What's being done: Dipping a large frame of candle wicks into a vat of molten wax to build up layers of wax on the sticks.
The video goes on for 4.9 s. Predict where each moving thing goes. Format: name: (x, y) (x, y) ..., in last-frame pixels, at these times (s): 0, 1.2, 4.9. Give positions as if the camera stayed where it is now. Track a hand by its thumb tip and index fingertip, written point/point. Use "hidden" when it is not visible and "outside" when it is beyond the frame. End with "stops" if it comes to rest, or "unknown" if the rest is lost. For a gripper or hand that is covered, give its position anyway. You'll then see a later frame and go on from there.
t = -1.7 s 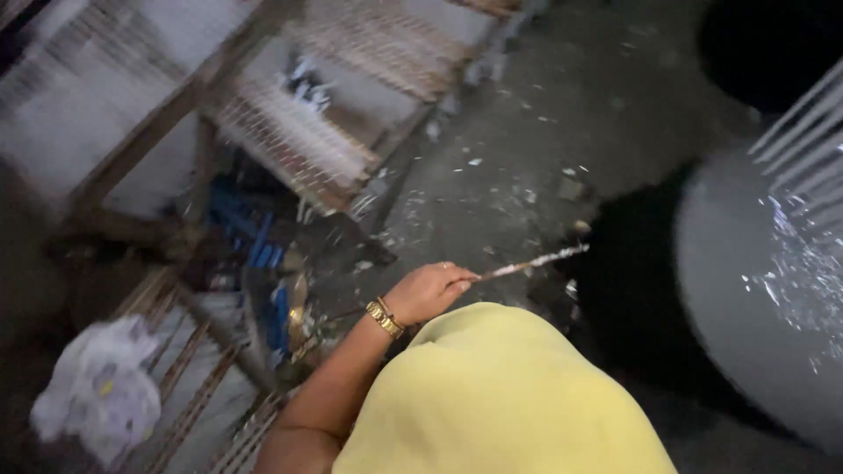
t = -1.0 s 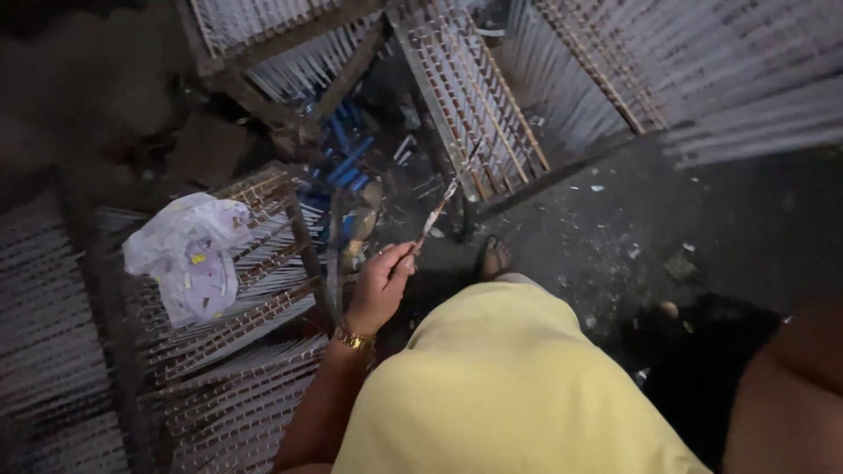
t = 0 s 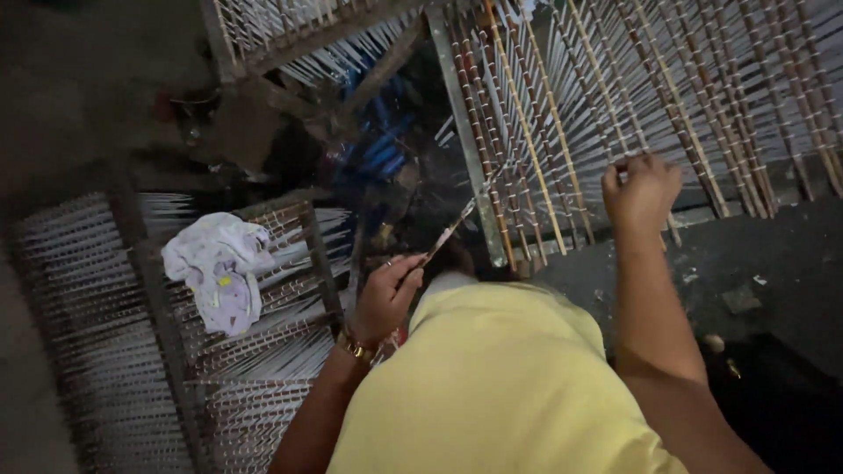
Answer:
thin wax-coated knife: (456, 224) (475, 219) (793, 447)
bunch of wooden rods with hanging candle wicks: (603, 92) (591, 124) hidden
bunch of wooden rods with hanging candle wicks: (682, 105) (699, 100) outside
left hand: (419, 272)/(428, 257) (440, 259)/(448, 247) (727, 442)/(710, 425)
right hand: (617, 172)/(623, 171) (690, 149)/(688, 143) outside

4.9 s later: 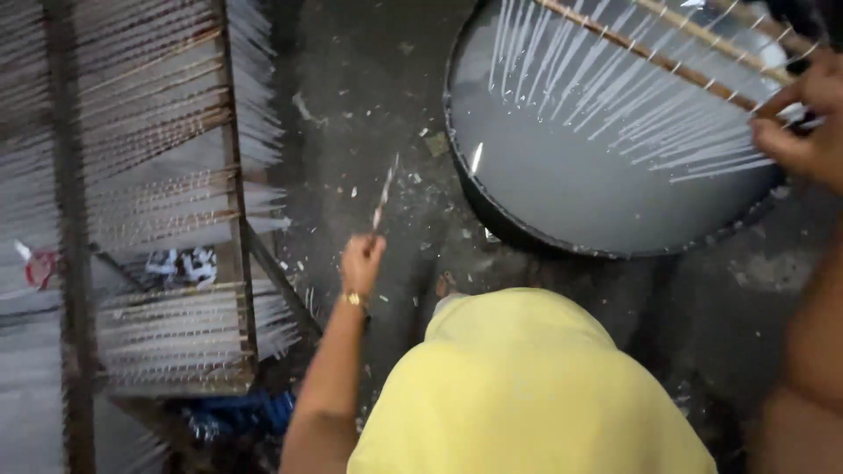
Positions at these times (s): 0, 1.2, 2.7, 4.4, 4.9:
thin wax-coated knife: (385, 198) (418, 322) (395, 290) (520, 108) (559, 85)
bunch of wooden rods with hanging candle wicks: (672, 59) (601, 85) (680, 49) hidden hidden
left hand: (378, 241)/(373, 248) (422, 350)/(418, 349) (393, 317)/(392, 318) (469, 174)/(480, 147) (493, 161)/(506, 123)
right hand: (738, 124)/(743, 112) (659, 133)/(661, 129) (750, 93)/(752, 81) unknown

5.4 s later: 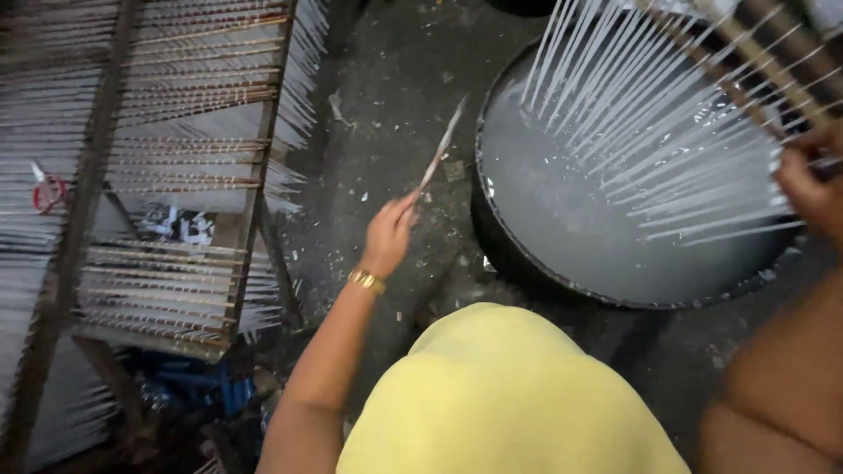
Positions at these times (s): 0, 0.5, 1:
thin wax-coated knife: (440, 149) (380, 323) (357, 323)
bunch of wooden rods with hanging candle wicks: (705, 92) (615, 149) (617, 146)
left hand: (407, 215)/(415, 196) (368, 345)/(370, 352) (345, 353)/(351, 341)
right hand: (778, 149)/(786, 145) (653, 211)/(656, 204) (670, 191)/(673, 188)

